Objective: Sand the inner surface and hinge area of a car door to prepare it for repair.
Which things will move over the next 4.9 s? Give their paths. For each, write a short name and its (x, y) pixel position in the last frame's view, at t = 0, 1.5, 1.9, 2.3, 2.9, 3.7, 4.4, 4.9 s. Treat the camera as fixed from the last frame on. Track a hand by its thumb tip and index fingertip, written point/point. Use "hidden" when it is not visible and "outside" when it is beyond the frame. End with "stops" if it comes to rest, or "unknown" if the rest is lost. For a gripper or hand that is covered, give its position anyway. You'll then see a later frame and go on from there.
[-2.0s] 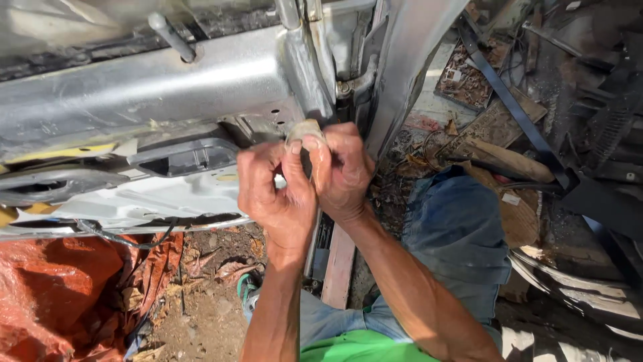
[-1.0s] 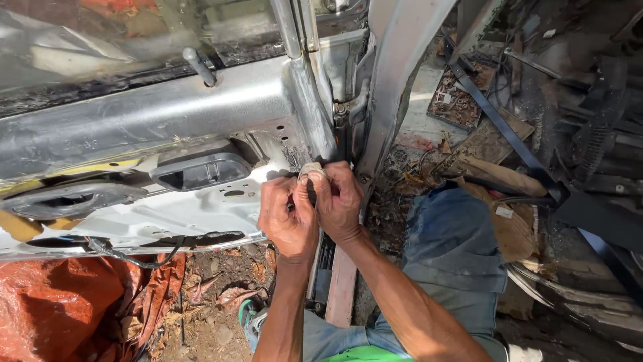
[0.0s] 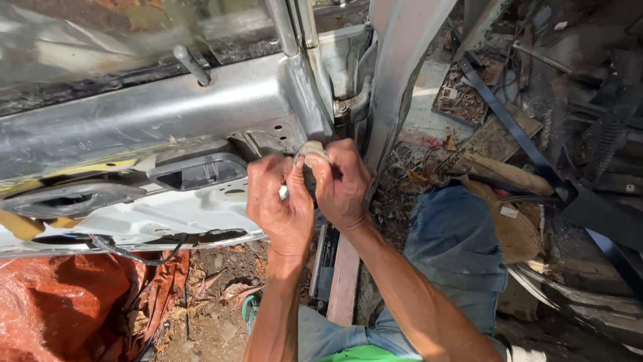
folded piece of sandpaper: (311, 152) (290, 163) (293, 174) (287, 170) (282, 145) (278, 159) (295, 185) (292, 145)
left hand: (297, 152)/(298, 164) (278, 166)/(286, 182) (278, 174)/(288, 191) (275, 169)/(284, 184) (276, 155)/(279, 164) (272, 178)/(280, 190) (284, 177)/(284, 195) (285, 156)/(287, 172)
right hand: (309, 152)/(321, 156) (286, 162)/(304, 172) (292, 165)/(308, 178) (290, 161)/(305, 176) (282, 154)/(299, 165) (283, 174)/(302, 191) (292, 178)/(309, 191) (293, 151)/(306, 161)

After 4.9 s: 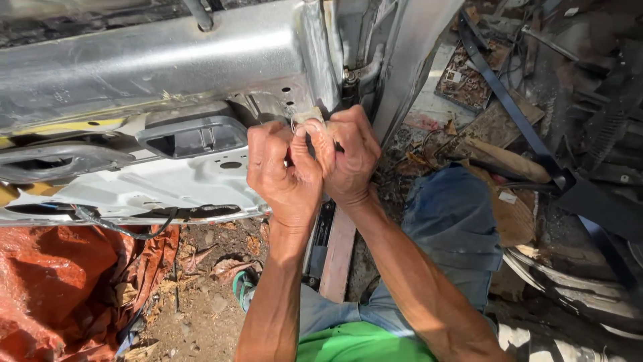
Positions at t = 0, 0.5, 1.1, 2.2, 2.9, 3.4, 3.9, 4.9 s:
folded piece of sandpaper: (307, 118) (318, 101) (324, 153) (288, 103) (311, 164) (305, 187) (319, 178) (308, 133)
left hand: (300, 130)/(301, 147) (306, 123)/(307, 142) (315, 156)/(315, 173) (278, 126)/(283, 146) (299, 173)/(300, 186) (302, 196)/(296, 202) (304, 216)/(313, 193) outside
right hand: (308, 125)/(321, 137) (319, 121)/(334, 133) (319, 151)/(331, 162) (294, 121)/(315, 141) (310, 172)/(326, 183) (314, 190)/(319, 184) (306, 197)/(323, 182) (309, 144)/(311, 148)

